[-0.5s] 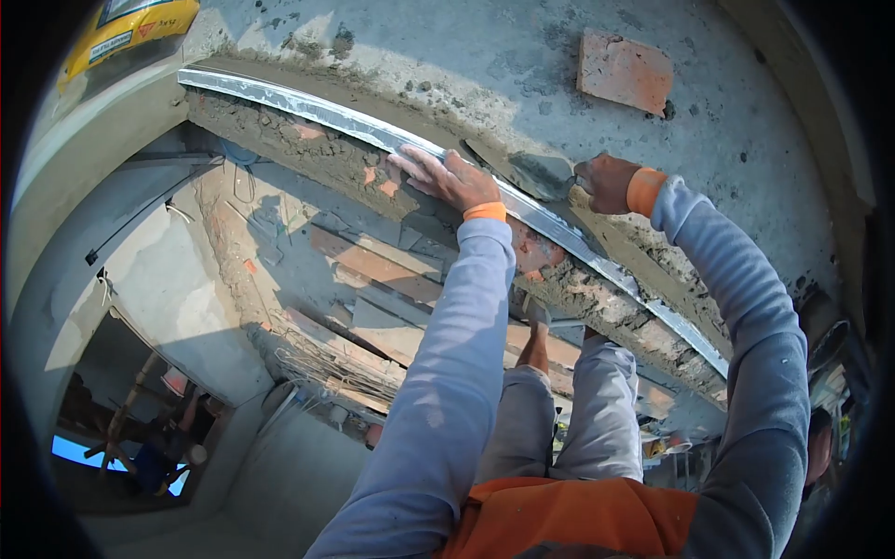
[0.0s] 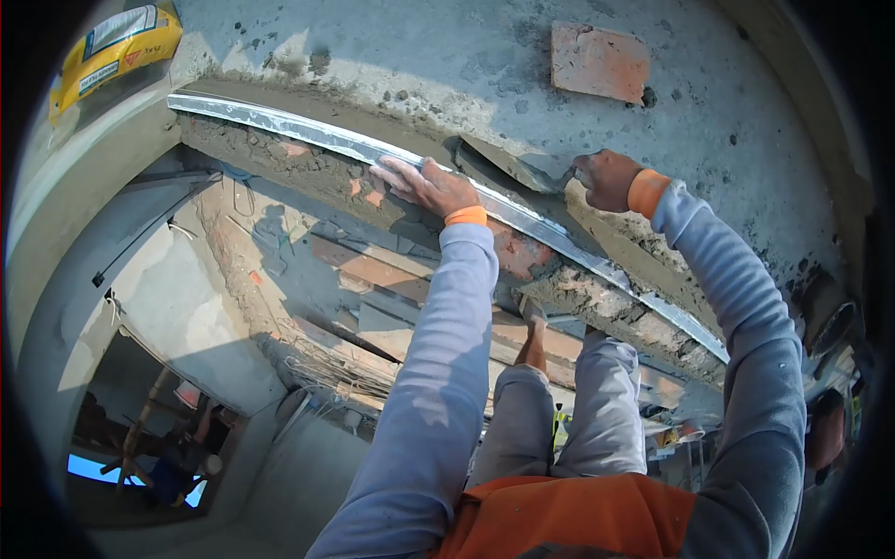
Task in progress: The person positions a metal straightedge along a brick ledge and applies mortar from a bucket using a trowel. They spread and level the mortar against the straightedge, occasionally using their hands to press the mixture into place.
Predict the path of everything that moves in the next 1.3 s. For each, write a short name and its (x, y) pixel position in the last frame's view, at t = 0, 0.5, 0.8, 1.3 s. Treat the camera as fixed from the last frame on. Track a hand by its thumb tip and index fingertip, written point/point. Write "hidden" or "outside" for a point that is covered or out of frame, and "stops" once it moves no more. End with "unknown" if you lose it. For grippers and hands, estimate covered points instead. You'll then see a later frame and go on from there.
metal masonry trowel: (523, 168) (565, 214) (521, 178) (537, 187)
right hand: (597, 194)/(588, 178) (645, 247)/(633, 227) (588, 194)/(579, 184) (618, 213)/(611, 200)

